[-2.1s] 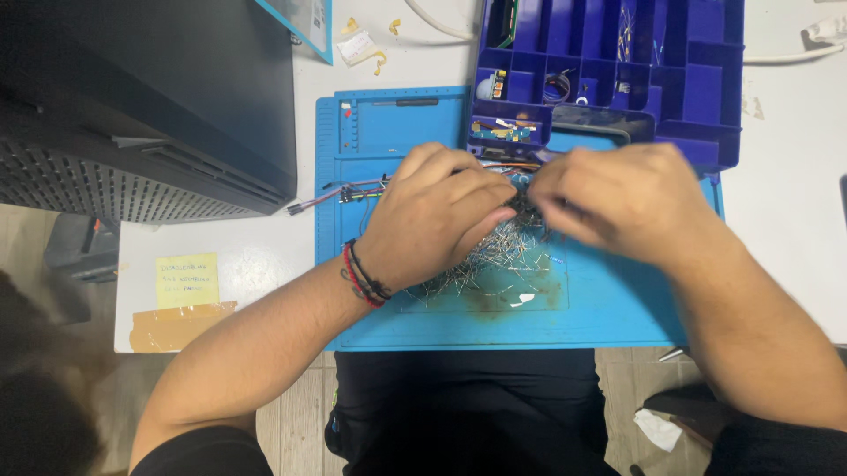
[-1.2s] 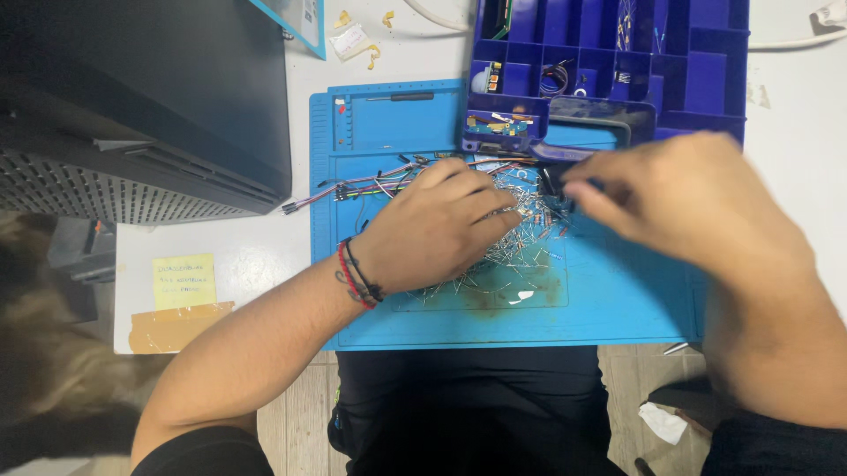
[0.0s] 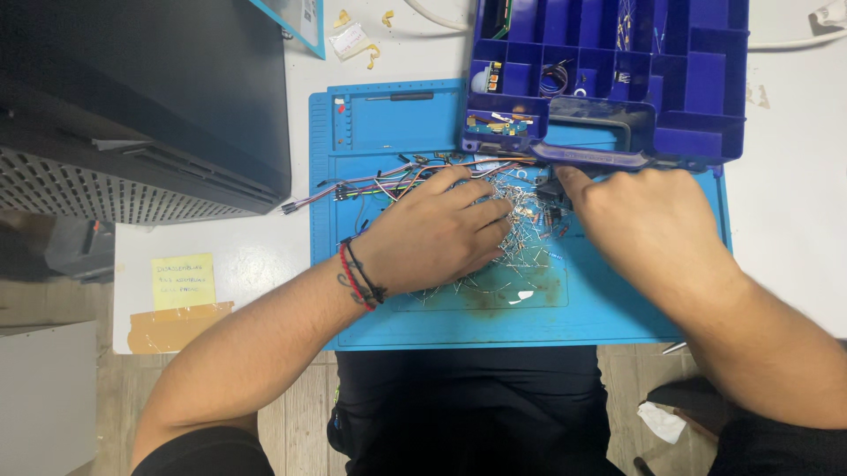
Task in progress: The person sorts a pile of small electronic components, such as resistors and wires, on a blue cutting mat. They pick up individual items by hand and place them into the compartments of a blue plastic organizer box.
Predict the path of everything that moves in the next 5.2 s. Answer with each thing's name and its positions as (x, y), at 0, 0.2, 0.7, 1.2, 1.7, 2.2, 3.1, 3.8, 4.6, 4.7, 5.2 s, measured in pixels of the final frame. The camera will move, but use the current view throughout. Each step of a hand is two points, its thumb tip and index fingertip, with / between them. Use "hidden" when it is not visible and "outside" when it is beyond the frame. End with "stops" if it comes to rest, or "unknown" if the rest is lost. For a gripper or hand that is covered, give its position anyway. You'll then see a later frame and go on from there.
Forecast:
dark anti-static pouch: (551, 192) (531, 197) (522, 211) (555, 223) (707, 131) (682, 138) (692, 141) stops
pile of loose electronic components: (517, 231) (517, 231) (517, 231) (517, 231) (517, 231) (517, 231) (517, 231) (517, 231) (497, 240) stops
left hand: (508, 245)/(504, 226) (517, 238)/(486, 220) (507, 209)/(503, 221) (513, 221)/(521, 215) (524, 245)/(525, 206) (521, 237)/(521, 204) (518, 245)/(494, 225) (505, 260)/(457, 240) (498, 241)/(459, 224) (496, 238)/(458, 223) (495, 238)/(460, 215)
right hand: (600, 192)/(563, 158) (554, 201)/(573, 203) (524, 230)/(550, 217) (552, 249)/(555, 217) (690, 152)/(711, 127) (685, 151)/(688, 143) (610, 219)/(630, 209) (554, 264)/(603, 183) (507, 273)/(554, 195) (499, 287)/(533, 205) (509, 268)/(533, 189)

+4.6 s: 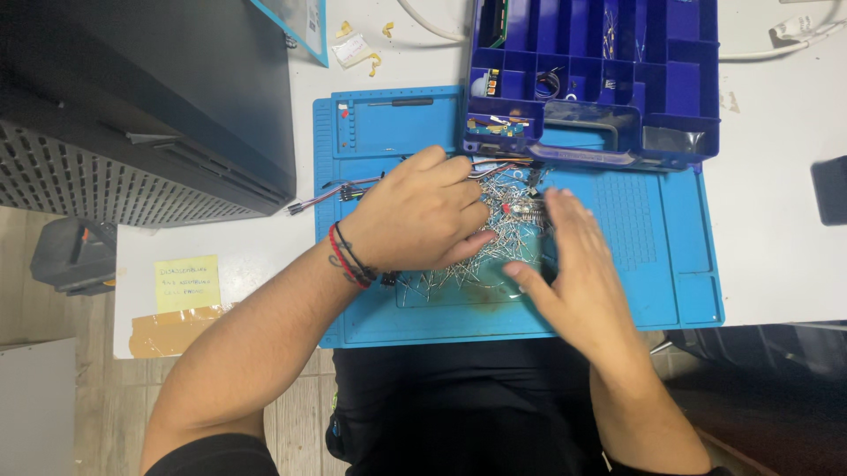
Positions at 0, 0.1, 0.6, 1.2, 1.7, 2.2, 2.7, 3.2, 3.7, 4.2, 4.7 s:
pile of loose electronic components: (500, 231) (498, 235) (497, 234) (476, 246) stops
left hand: (498, 236)/(460, 220) (496, 233)/(459, 220) (494, 233)/(460, 212) (479, 231)/(458, 215) (485, 201)/(472, 201) (479, 209)/(467, 204) (492, 195)/(487, 192) (494, 192)/(490, 189) (496, 201)/(499, 190) stops
right hand: (506, 266)/(548, 193) (499, 280)/(528, 202) (508, 262)/(528, 187) (505, 233)/(508, 200) (508, 202)/(506, 197) (498, 217)/(495, 204) (505, 197)/(505, 195) (505, 203)/(512, 193) (509, 195)/(513, 191) stops

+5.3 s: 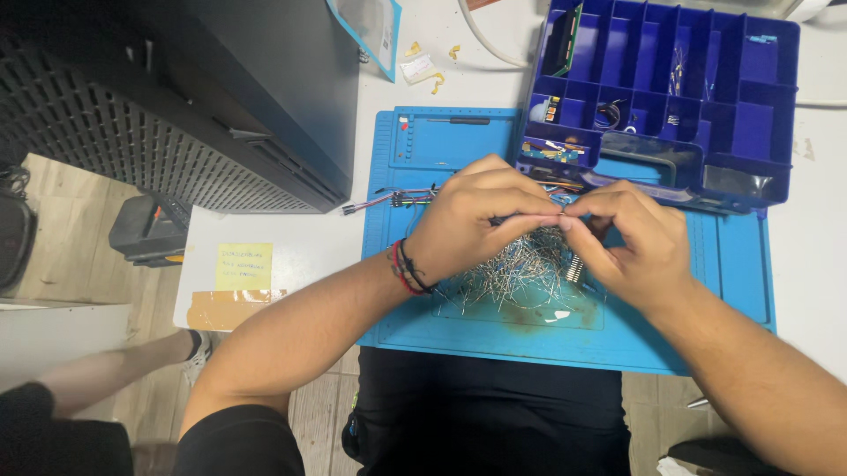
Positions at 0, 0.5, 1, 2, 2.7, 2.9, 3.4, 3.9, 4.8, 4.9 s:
left hand: (554, 218)/(560, 214) (552, 225)/(564, 218) (558, 231)/(565, 225) (562, 229)/(570, 215) (559, 224)/(568, 217) (555, 216)/(563, 212) (556, 221)/(569, 218) (555, 220)/(562, 216) (548, 221)/(547, 222) (547, 221)/(543, 222)
right hand: (564, 214)/(567, 213) (560, 227)/(568, 228) (558, 230)/(567, 234) (564, 213)/(572, 216) (562, 217)/(572, 215) (556, 220)/(568, 219) (556, 227)/(564, 225) (561, 221)/(565, 217) stops

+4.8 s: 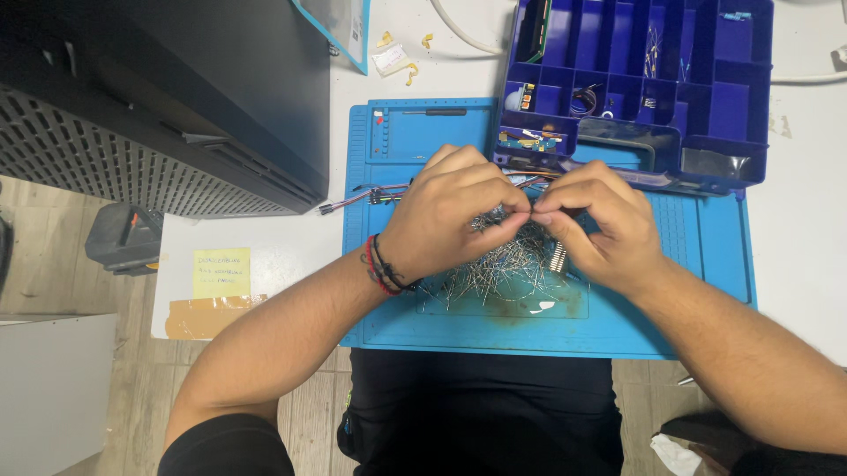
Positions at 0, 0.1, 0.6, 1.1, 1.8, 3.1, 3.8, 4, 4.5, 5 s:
small resistor with wire leads: (532, 210) (532, 211) (532, 213) (532, 207) (702, 39) hidden hidden hidden hidden hidden
left hand: (525, 211)/(524, 213) (525, 212)/(520, 214) (527, 214)/(525, 215) (534, 225)/(530, 212) (540, 262)/(531, 239) (515, 239)/(518, 209) (525, 205)/(521, 202) (526, 203)/(523, 200) (530, 202)/(528, 196) (523, 196)/(520, 192)
right hand: (536, 209)/(537, 207) (535, 210)/(537, 208) (538, 213)/(542, 194) (522, 232)/(544, 177) (684, 77)/outside (568, 205)/(642, 200) (543, 244)/(555, 185) (540, 210)/(553, 190) (548, 195)/(558, 186) (546, 194)/(556, 187)

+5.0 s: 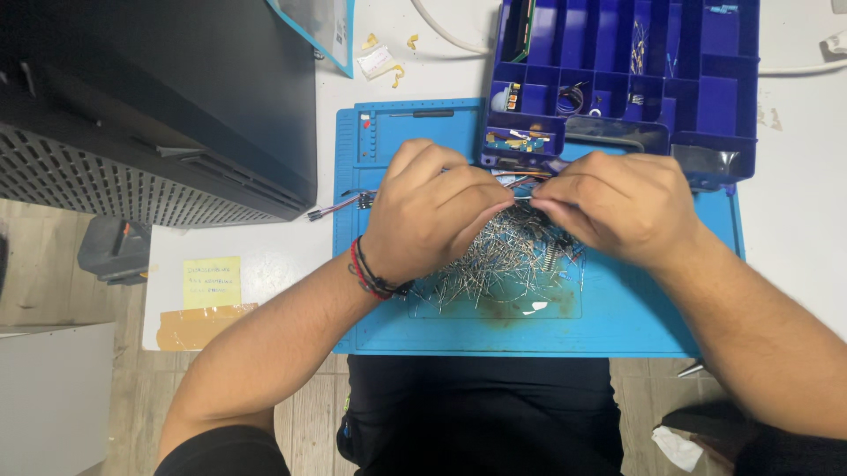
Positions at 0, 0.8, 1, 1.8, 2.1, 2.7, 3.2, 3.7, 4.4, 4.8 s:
small diode with silver leads: (523, 198) (726, 73) (706, 117) stops
left hand: (508, 199)/(505, 195) (510, 193)/(503, 171) (507, 189)/(499, 170) (458, 219)/(445, 217) (471, 238)/(487, 209) (478, 229)/(479, 211) (497, 212)/(479, 204) (511, 215)/(492, 210) (514, 208)/(518, 196) (510, 205)/(517, 203)
right hand: (533, 196)/(543, 188) (735, 93)/(745, 82) (754, 73)/(757, 73) (514, 259)/(513, 218) (513, 235)/(510, 211) (516, 229)/(525, 227) (516, 217)/(522, 213) (524, 200)/(527, 195) (525, 204)/(526, 205) (527, 208)/(528, 207)

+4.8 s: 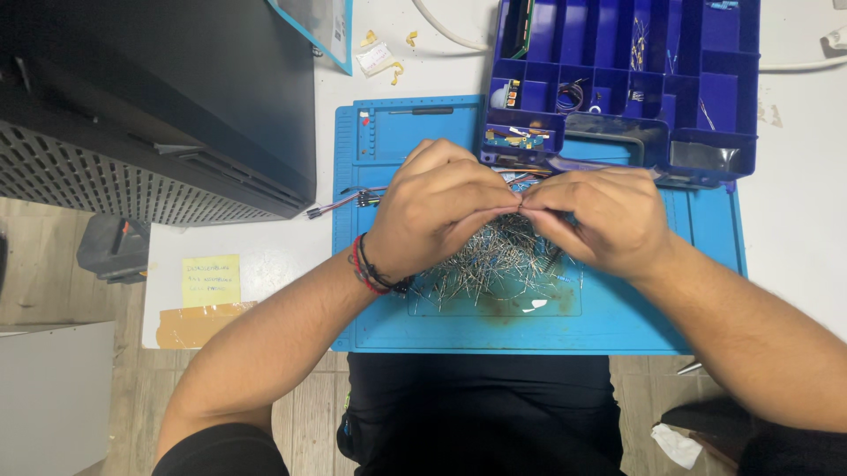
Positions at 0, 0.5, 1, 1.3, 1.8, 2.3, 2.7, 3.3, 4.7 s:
right hand: (528, 205)/(528, 204) (528, 200)/(532, 204) (528, 205)/(530, 206) (527, 199)/(530, 201) (524, 197)/(528, 197) (527, 195)/(533, 202) (525, 192)/(529, 200) (518, 188)/(525, 195) (513, 199)/(520, 197)

